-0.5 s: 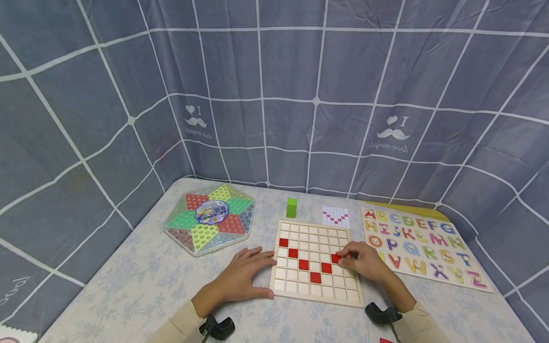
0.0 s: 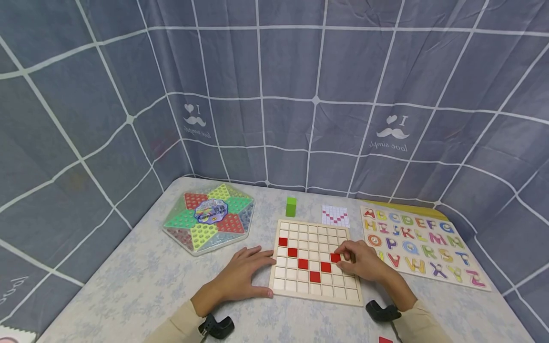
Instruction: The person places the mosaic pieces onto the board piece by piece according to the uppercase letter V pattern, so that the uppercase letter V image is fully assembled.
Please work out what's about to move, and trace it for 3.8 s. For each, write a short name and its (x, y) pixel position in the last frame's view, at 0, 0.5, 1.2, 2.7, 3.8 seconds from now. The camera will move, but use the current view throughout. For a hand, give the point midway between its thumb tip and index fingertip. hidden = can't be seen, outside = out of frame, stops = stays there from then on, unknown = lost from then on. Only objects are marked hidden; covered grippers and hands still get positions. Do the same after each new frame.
red square mosaic tile: (385, 340) (385, 340) (385, 340) (380, 327) (345, 249)
right hand: (336, 262) (335, 259) (384, 317) (378, 328) (343, 253)

